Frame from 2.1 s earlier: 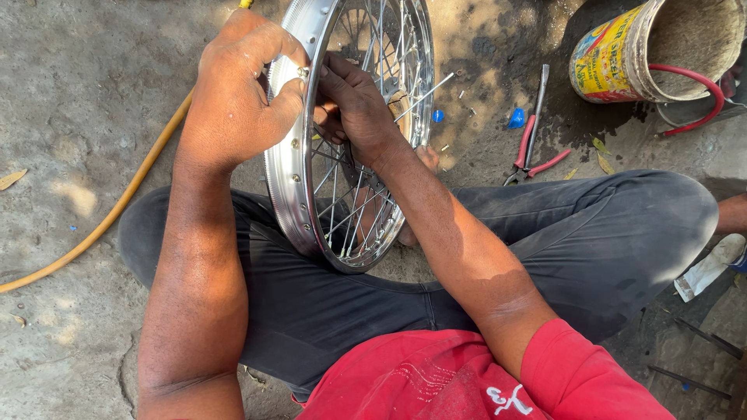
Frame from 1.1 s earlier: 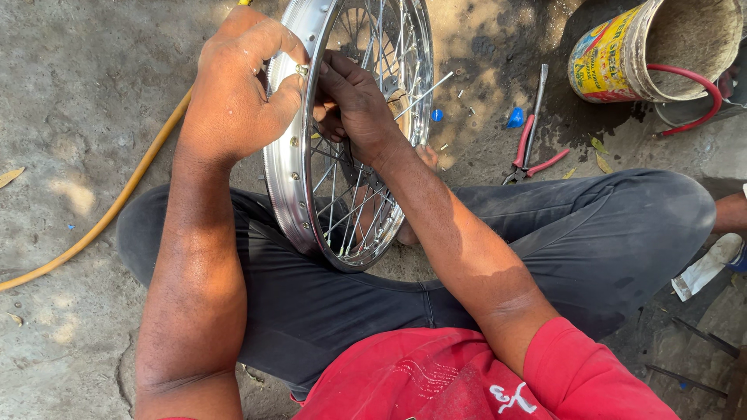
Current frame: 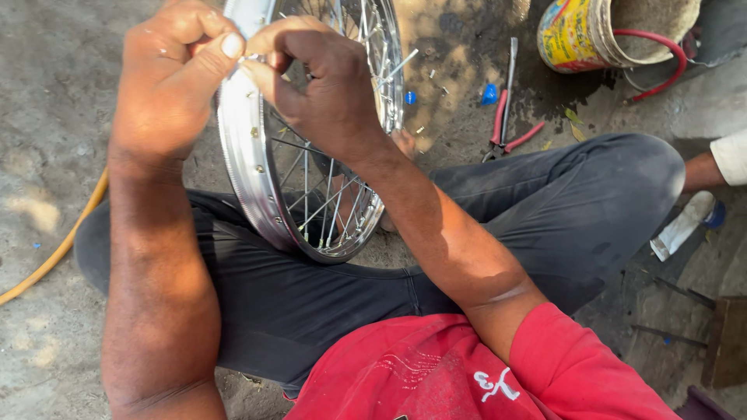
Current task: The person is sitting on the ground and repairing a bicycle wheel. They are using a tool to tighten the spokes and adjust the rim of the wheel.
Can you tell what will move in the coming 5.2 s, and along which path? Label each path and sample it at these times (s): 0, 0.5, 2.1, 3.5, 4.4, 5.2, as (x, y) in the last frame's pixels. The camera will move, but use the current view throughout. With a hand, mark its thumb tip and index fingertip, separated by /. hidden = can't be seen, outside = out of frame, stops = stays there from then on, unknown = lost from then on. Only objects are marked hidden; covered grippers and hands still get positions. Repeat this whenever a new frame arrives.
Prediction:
chrome spoked wheel: (315, 111) (321, 115) (324, 110) (312, 122) (304, 134) (313, 112)
small flat metal spoke wrench: hidden hidden hidden (316, 151) (300, 171) (294, 127)
left hand: (234, 50)/(234, 61) (209, 33)/(239, 50) (240, 80)/(269, 43) (238, 96)/(262, 79) (242, 91)/(263, 72) (241, 57)/(254, 55)
right hand: (246, 69)/(258, 53) (231, 51)/(249, 57) (479, 35)/(470, 47) (293, 140)/(290, 134) (281, 167)/(286, 154) (287, 75)/(268, 67)

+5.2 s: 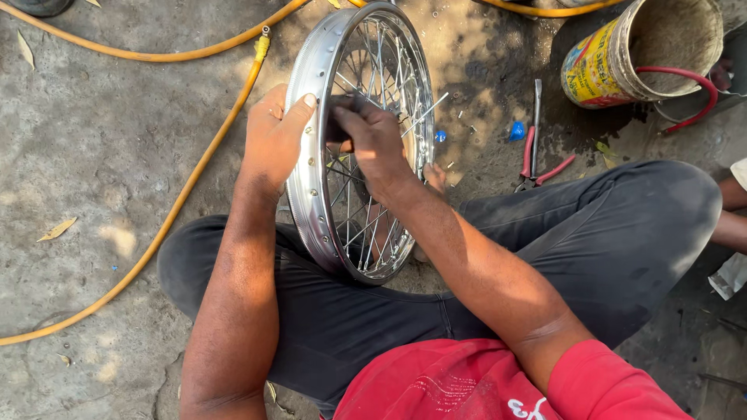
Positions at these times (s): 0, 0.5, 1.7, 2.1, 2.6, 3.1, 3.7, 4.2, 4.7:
small flat metal spoke wrench: (346, 154) (343, 133) (337, 137) stops
left hand: (308, 100)/(317, 99) (311, 101)/(316, 101) (249, 73)/(305, 89) (249, 73)/(299, 89) (252, 73)/(295, 94) (251, 75)/(293, 94) (270, 77)/(286, 88) (292, 147)/(299, 126) (294, 144)/(298, 125)
right hand: (342, 113)/(327, 107) (310, 146)/(310, 126) (313, 148)/(322, 148) (314, 147)/(326, 148) (312, 149)/(329, 150) (311, 149)/(316, 146) (310, 147)/(314, 147) (312, 146)/(304, 145) (311, 148)/(308, 147)

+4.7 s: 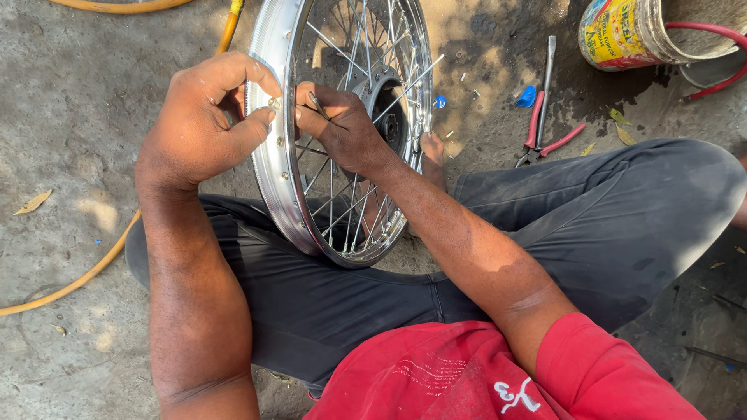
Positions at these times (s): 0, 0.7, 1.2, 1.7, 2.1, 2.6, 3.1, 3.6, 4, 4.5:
chrome spoked wheel: (343, 117) (339, 117) (340, 118) (338, 120) (338, 119) (337, 120) (336, 121) (336, 111) (331, 133) (332, 131)
small flat metal spoke wrench: (316, 105) (315, 105) (316, 103) (366, 75) (364, 74) (359, 80) (359, 81) (355, 77) (350, 84) (350, 81)
left hand: (269, 116)/(273, 93) (268, 116)/(270, 93) (264, 114)/(269, 95) (275, 105)/(261, 94) (266, 113)/(261, 92) (272, 110)/(261, 99) (270, 110)/(266, 97) (260, 110)/(263, 95) (258, 114)/(258, 100) (258, 109)/(254, 104)
right hand: (291, 119)/(289, 117) (290, 120)/(281, 107) (293, 112)/(285, 113) (329, 70)/(315, 66) (327, 73)/(313, 70) (321, 83)/(312, 80) (320, 86)/(311, 82) (316, 83)/(309, 82) (310, 85)/(303, 85) (309, 85)/(301, 84)

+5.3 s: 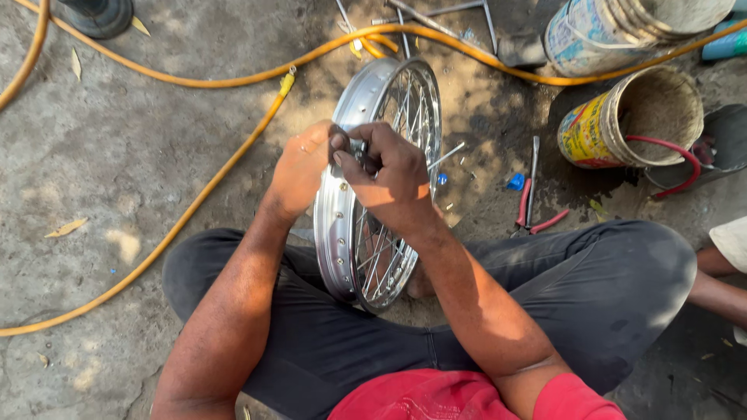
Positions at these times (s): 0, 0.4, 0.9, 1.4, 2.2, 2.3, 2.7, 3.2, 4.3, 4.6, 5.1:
chrome spoked wheel: (378, 182) (379, 179) (393, 182) (401, 178) (394, 177) (395, 180) (379, 182) (377, 190) (379, 209) (373, 204) (376, 203)
small flat metal spoke wrench: (360, 150) (359, 153) (353, 148) (501, 158) (395, 308) (393, 310) (408, 291) (423, 168) (405, 138) (402, 153) (411, 180)
left hand: (339, 141)/(345, 152) (334, 163)/(350, 140) (342, 160)/(350, 105) (365, 174)/(388, 143) (361, 139)/(386, 121) (369, 143)/(391, 119) (374, 153)/(391, 137) (361, 143)/(381, 140) (360, 157)/(372, 162) (356, 155)/(385, 155) (355, 156)/(382, 156)
right hand: (340, 159)/(349, 137) (350, 163)/(356, 130) (354, 148)/(367, 145) (489, 161)/(504, 162) (379, 323)/(394, 296) (374, 327)/(390, 304) (384, 297)/(393, 294) (449, 157)/(433, 171) (419, 121)/(403, 134) (419, 137)/(408, 146) (401, 179)/(395, 168)

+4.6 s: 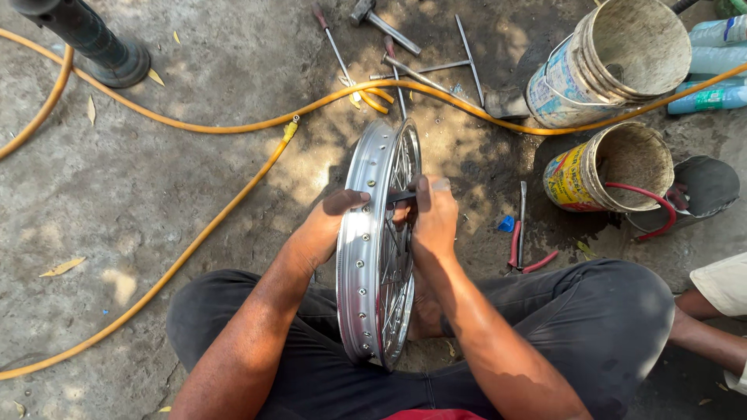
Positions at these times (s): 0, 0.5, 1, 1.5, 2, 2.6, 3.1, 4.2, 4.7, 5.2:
small flat metal spoke wrench: (405, 195) (415, 221) (405, 191) (410, 212) (399, 178) (417, 182) (410, 179) (435, 189) (436, 216) (437, 212)
left hand: (363, 197)/(389, 197) (363, 198)/(386, 198) (361, 198)/(379, 197) (363, 194)/(393, 189) (362, 194)/(387, 195) (373, 210)/(385, 202) (362, 201)/(382, 201) (374, 202)/(387, 190) (388, 204)/(404, 197) (396, 210)/(392, 192)
right hand: (420, 181)/(410, 189) (405, 220)/(399, 209) (414, 188)/(404, 188) (406, 220)/(396, 205) (407, 159)/(398, 170) (409, 175)/(403, 176) (406, 172)/(401, 176) (445, 178)/(439, 182) (444, 206)/(441, 209) (445, 204)/(440, 208)

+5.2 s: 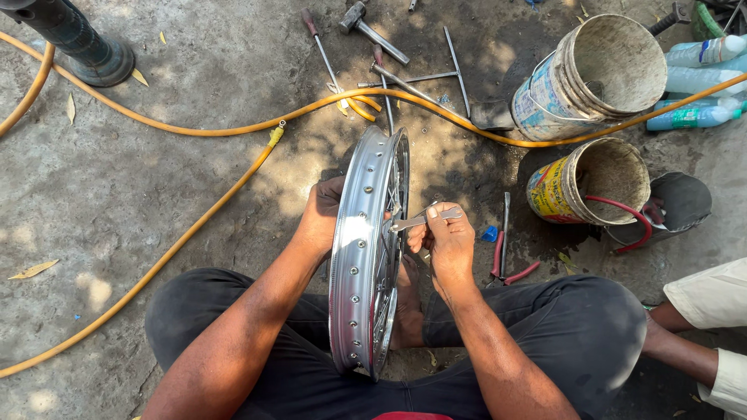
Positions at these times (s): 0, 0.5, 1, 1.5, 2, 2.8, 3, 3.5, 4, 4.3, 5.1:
left hand: (385, 215)/(381, 197) (380, 211)/(380, 195) (377, 208)/(384, 194) (377, 204)/(385, 197) (373, 193)/(378, 184) (373, 206)/(375, 195) (378, 210)/(380, 195) (373, 213)/(378, 197) stops

